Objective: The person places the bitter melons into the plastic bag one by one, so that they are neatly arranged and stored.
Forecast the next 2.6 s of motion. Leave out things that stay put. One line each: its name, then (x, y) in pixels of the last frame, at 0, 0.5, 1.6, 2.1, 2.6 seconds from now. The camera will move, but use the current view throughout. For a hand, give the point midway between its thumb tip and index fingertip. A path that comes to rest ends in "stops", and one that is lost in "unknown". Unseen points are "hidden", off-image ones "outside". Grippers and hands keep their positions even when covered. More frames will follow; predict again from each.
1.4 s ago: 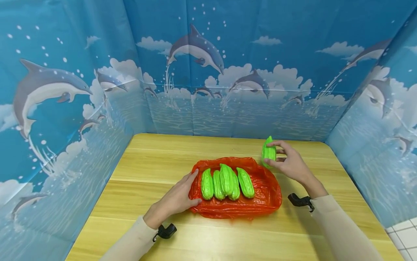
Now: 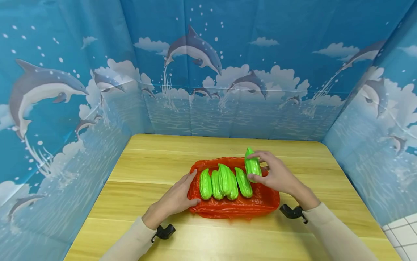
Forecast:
green toy bitter melon: (253, 165) (248, 170) (240, 178) stops
right hand: (253, 168) (248, 172) (242, 178) (243, 177) (247, 173)

